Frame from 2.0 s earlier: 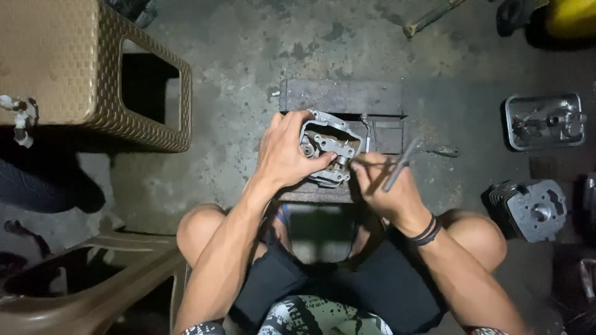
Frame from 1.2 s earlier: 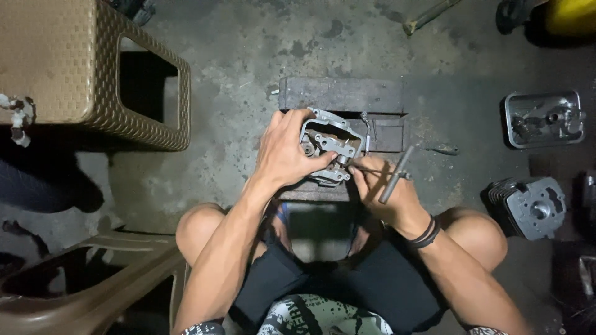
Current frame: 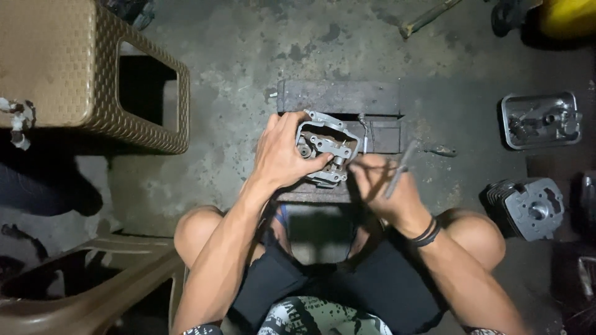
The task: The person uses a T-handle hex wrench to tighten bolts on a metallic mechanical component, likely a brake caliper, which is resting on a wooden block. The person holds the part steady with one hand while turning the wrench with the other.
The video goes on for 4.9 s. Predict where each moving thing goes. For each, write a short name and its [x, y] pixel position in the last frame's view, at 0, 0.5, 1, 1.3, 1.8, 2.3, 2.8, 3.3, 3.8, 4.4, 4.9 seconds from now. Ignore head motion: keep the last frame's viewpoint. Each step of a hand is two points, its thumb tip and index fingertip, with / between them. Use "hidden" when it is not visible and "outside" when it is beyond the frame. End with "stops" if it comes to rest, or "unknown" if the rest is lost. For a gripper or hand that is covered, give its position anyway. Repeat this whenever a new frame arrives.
T-handle hex wrench: [395, 168] [394, 167] [394, 174] [395, 167] [402, 157] [391, 166] [392, 161] [393, 161] [391, 156] [394, 154] [406, 149]
right hand: [355, 169]/[354, 166] [356, 167]/[354, 162] [355, 172]/[356, 172] [356, 170]/[356, 165] [360, 161]/[357, 155] [355, 165]/[351, 161] [355, 163]/[354, 161] [353, 165]/[352, 163] [355, 166]/[352, 163] [358, 164]/[355, 160] [362, 158]/[360, 153]

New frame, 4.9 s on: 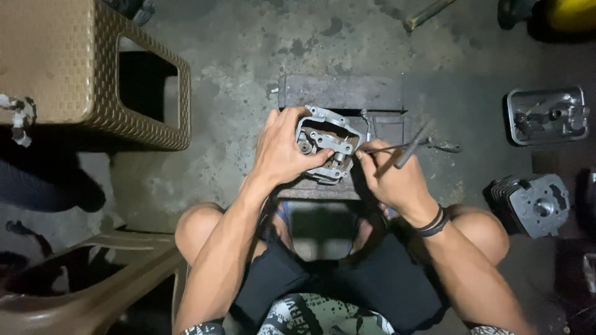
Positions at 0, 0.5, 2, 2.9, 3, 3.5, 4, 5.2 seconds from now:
T-handle hex wrench: [407, 145] [401, 153] [390, 162] [398, 148] [406, 147] [396, 158] [392, 153] [418, 140]
right hand: [363, 155]/[361, 150] [358, 157]/[357, 158] [354, 164]/[351, 161] [358, 161]/[359, 158] [360, 158]/[359, 153] [356, 164]/[355, 160] [353, 162]/[355, 161] [367, 154]/[364, 150]

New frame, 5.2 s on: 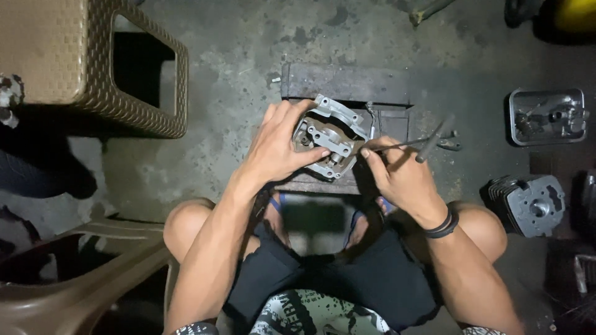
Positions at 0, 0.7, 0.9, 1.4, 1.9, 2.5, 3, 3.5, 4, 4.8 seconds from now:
T-handle hex wrench: [422, 140] [408, 152] [411, 147] [413, 145] [410, 153] [399, 148] [412, 138] [399, 141] [404, 146] [396, 155]
left hand: [325, 155]/[314, 104] [335, 171]/[316, 110] [335, 160]/[315, 112] [335, 158]/[326, 116] [335, 155]/[326, 115] [335, 157]/[331, 117] [337, 161]/[330, 119] [336, 160]/[329, 118] stops
right hand: [369, 152]/[366, 148] [358, 167]/[358, 161] [361, 165]/[364, 162] [358, 161]/[364, 154] [361, 161]/[361, 157] [356, 165]/[356, 161] [361, 157]/[364, 154] [353, 163]/[357, 163] [356, 163]/[359, 160] [351, 168]/[353, 168]

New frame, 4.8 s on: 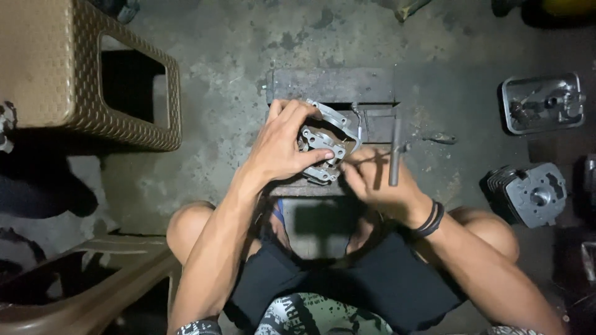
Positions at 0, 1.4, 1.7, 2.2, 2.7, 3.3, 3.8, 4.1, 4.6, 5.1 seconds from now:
T-handle hex wrench: [390, 153] [391, 140] [392, 150] [392, 152] [393, 153] [391, 151] [396, 144] [391, 158] [392, 162] [398, 156]

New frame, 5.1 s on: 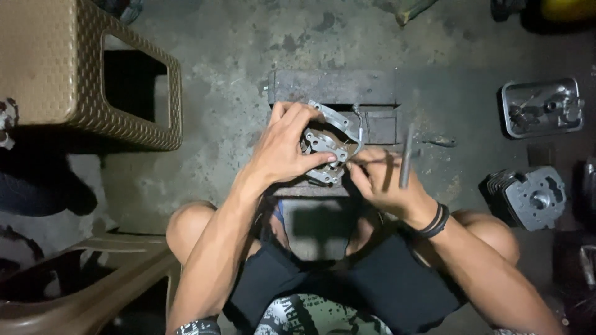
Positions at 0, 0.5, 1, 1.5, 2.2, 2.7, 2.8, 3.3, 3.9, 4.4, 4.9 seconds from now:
T-handle hex wrench: [400, 157] [393, 172] [395, 167] [392, 171] [397, 153] [397, 151] [399, 146] [404, 141] [401, 138] [402, 144] [394, 163]

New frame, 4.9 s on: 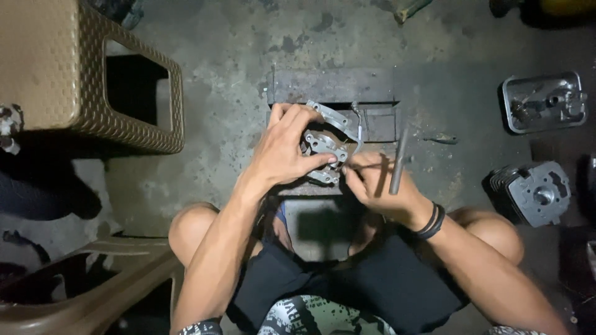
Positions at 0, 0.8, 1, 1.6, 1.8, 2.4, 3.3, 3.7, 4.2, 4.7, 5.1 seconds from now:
T-handle hex wrench: [394, 163] [403, 153] [403, 152] [398, 162] [390, 177] [403, 162] [414, 164] [406, 170] [402, 165] stops
right hand: [346, 170]/[354, 178] [352, 165]/[357, 167] [353, 163]/[358, 165] [349, 169]/[356, 172] [346, 172]/[357, 176] [355, 166]/[360, 170] [358, 161]/[365, 168] [356, 168]/[364, 176] [351, 167]/[356, 169] [354, 163]/[362, 171] [350, 162]/[357, 168]

